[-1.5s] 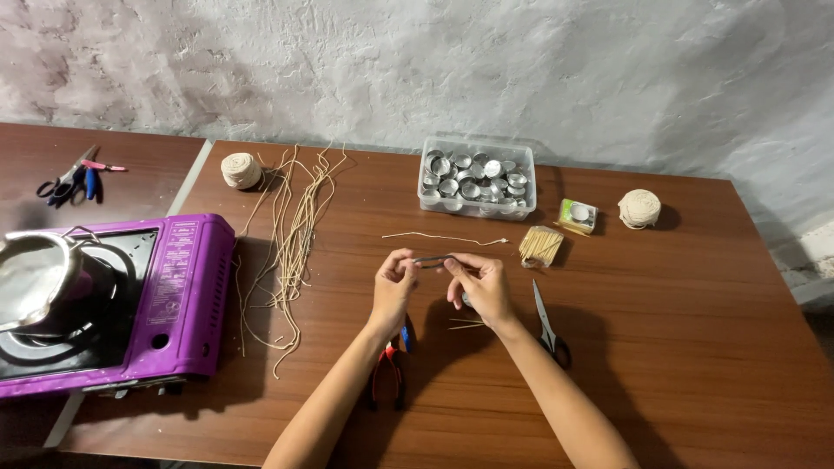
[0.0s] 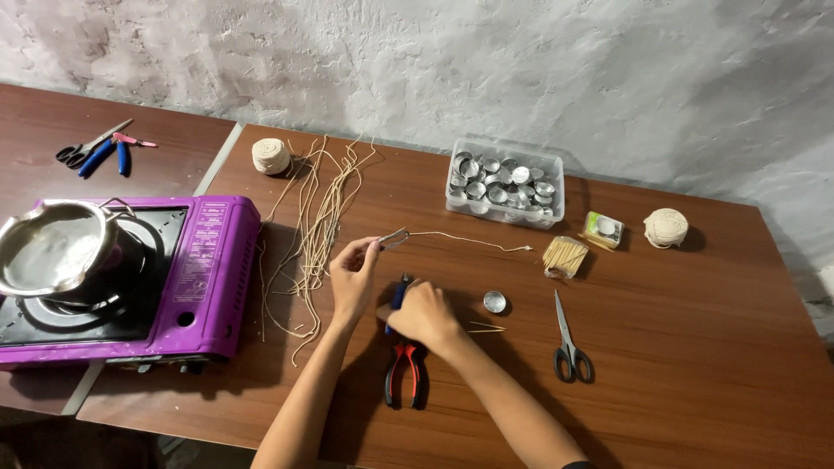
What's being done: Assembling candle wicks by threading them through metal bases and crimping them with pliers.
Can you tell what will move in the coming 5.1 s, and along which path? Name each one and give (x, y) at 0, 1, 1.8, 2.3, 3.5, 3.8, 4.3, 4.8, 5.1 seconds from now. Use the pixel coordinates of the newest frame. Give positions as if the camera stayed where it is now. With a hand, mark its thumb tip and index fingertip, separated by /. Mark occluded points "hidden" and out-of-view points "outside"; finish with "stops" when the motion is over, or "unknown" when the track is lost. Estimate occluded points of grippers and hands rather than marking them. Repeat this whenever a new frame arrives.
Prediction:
small coil of dark wire: (394, 238) (458, 284) (459, 286) (464, 296) (447, 279) (441, 272) (430, 260) (412, 249) (417, 254)
blue-handled wire cutters: (397, 300) (508, 323) (506, 318) (524, 303) (512, 286) (522, 296) (473, 354) (401, 334) (451, 344)
left hand: (378, 240)/(380, 233) (443, 286)/(444, 279) (443, 288)/(446, 281) (450, 294)/(452, 288) (432, 278)/(437, 274) (422, 274)/(426, 269) (412, 262)/(415, 259) (395, 255)/(397, 246) (399, 260)/(400, 252)
right hand: (388, 313)/(408, 298) (490, 321)/(474, 310) (489, 318)/(474, 310) (497, 310)/(505, 329) (493, 287)/(480, 289) (512, 284)/(487, 286) (436, 359)/(460, 358) (391, 328)/(414, 313) (381, 319)/(428, 298)

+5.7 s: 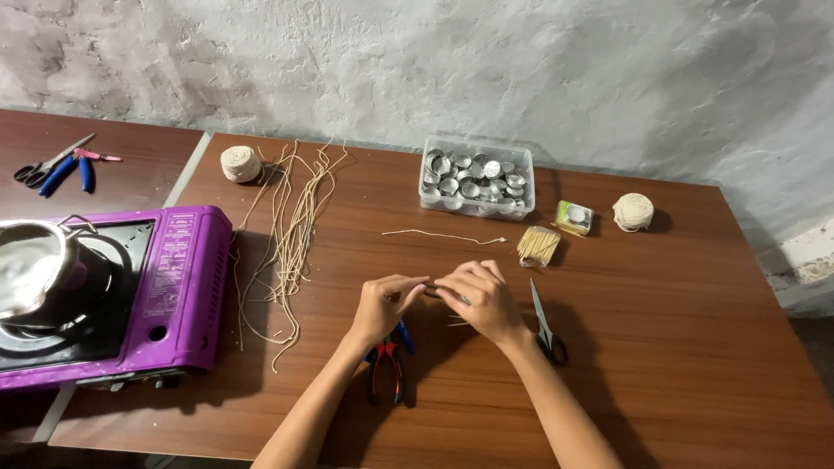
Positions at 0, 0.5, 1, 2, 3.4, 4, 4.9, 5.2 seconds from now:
small coil of dark wire: (430, 289) (434, 288) (430, 299) (423, 294) hidden (378, 268) stops
black-handled scissors: (545, 328) (545, 328) (545, 328) (545, 328) (545, 328) (577, 304) (563, 307) (568, 309)
single length of wick string: (443, 236) (443, 236) (443, 236) (443, 236) (443, 236) (466, 237) (422, 216) (421, 215)
left hand: (422, 285)/(430, 279) (436, 291)/(431, 280) (431, 291)/(429, 288) (424, 284)/(423, 276) (386, 251)/(391, 239) (459, 233)/(461, 220) (396, 193)/(400, 198) (403, 175)/(407, 178)
right hand: (440, 289)/(439, 286) (443, 292)/(444, 293) (442, 298)/(441, 293) (464, 288)/(460, 276) (546, 300)/(548, 294) (542, 342)/(559, 331) (543, 344)/(550, 330) (548, 347)/(552, 335)

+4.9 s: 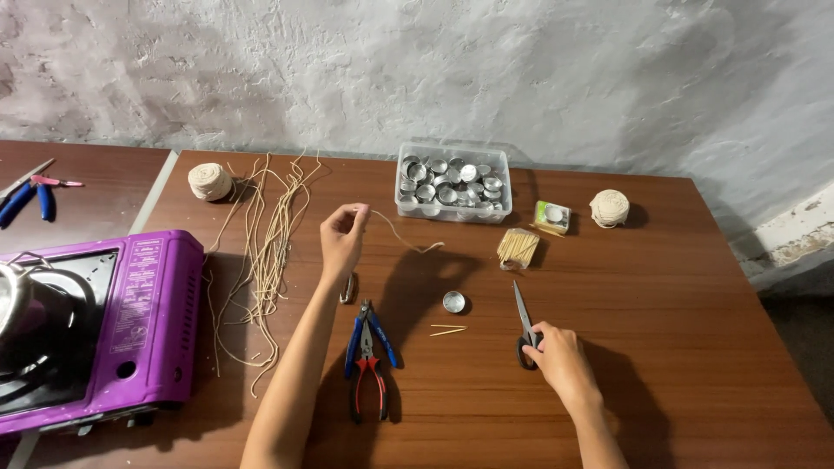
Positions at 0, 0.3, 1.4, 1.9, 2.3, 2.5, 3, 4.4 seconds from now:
black-handled scissors: (526, 330) (527, 331) (500, 226) (500, 220) (492, 239) (484, 271) (470, 275) (476, 282)
single length of wick string: (394, 229) (392, 230) (454, 225) (443, 233) (435, 231) (437, 229) (440, 240) (404, 265)
left hand: (365, 208)/(370, 212) (370, 190)/(374, 193) (456, 230)/(441, 213) (444, 238)/(447, 232) (442, 232)/(442, 230) (444, 232)/(443, 229) (457, 243)/(456, 242) (465, 253)/(464, 252)
right hand: (525, 350)/(531, 336) (529, 354)/(533, 341) (472, 242)/(483, 226) (466, 233)/(480, 218) (478, 242)/(473, 242) (479, 280)/(464, 280) (457, 289)/(456, 289) (469, 296)/(472, 302)

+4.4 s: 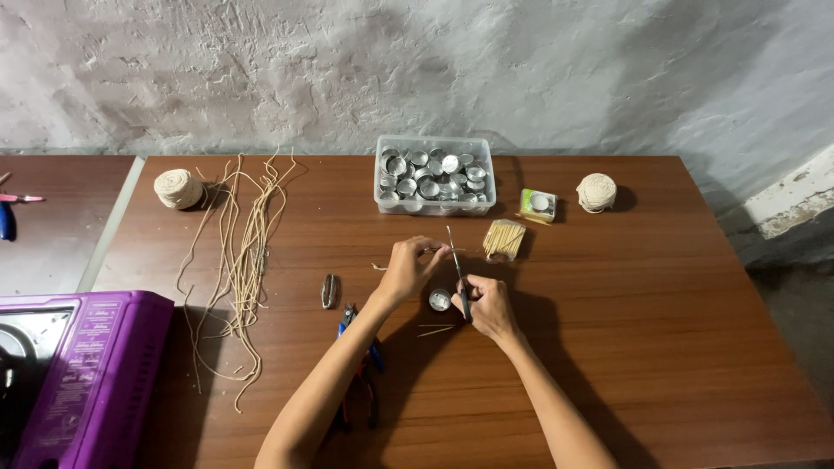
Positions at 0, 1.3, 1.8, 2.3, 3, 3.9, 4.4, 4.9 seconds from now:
black-handled scissors: (460, 280) (526, 305) stops
single length of wick string: (384, 267) (427, 230) (408, 235) stops
pair of wooden toothpicks: (435, 328) (435, 328) (435, 328) (435, 328) (434, 336) (420, 317) (416, 305) (378, 284)
left hand: (448, 250)/(447, 249) (398, 239)/(405, 218) (370, 255)/(367, 242) (424, 331)/(409, 307) (431, 333)/(420, 322) (423, 309)/(417, 300) (424, 310)/(420, 302) (381, 282)/(372, 273)
right hand: (455, 294)/(458, 299) (532, 337)/(540, 312) (531, 335)/(541, 308) (454, 331)/(455, 323) (451, 333)/(452, 341) (419, 321)/(417, 326) (419, 319)/(418, 316) (410, 281)/(411, 274)

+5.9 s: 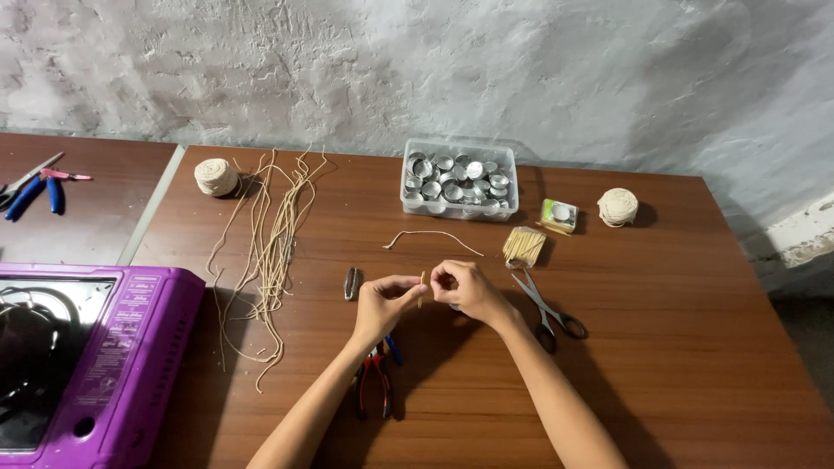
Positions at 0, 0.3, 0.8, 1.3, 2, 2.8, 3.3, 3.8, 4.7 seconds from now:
left hand: (428, 289)/(420, 278) (429, 288)/(424, 280) (429, 287)/(424, 281) (426, 289)/(425, 284) (424, 294)/(422, 290) (427, 305)/(421, 312) (421, 296)/(412, 307) (423, 305)/(407, 299) (419, 287)/(419, 275)
right hand: (430, 288)/(434, 286) (429, 289)/(433, 285) (431, 285)/(428, 282) (430, 287)/(424, 278) (428, 289)/(431, 284) (430, 300)/(436, 308) (438, 300)/(444, 294) (426, 292)/(429, 288) (418, 278)/(418, 283)

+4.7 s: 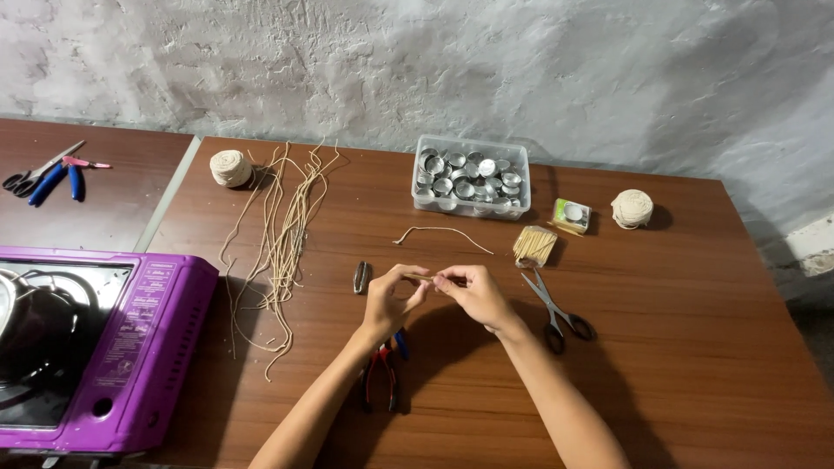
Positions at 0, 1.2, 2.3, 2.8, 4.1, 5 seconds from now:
pair of wooden toothpicks: (425, 278) (422, 318) (431, 268) (425, 315) (428, 267) (421, 323)
left hand: (428, 284)/(428, 272) (422, 296)/(414, 294) (428, 282)/(412, 273) (436, 306)/(423, 305) (429, 282)/(427, 280) (433, 313)/(423, 316)
right hand: (428, 275)/(427, 280) (441, 314)/(441, 314) (443, 272)/(439, 284) (444, 314)/(446, 316) (442, 273)/(438, 278) (442, 321)/(444, 322)

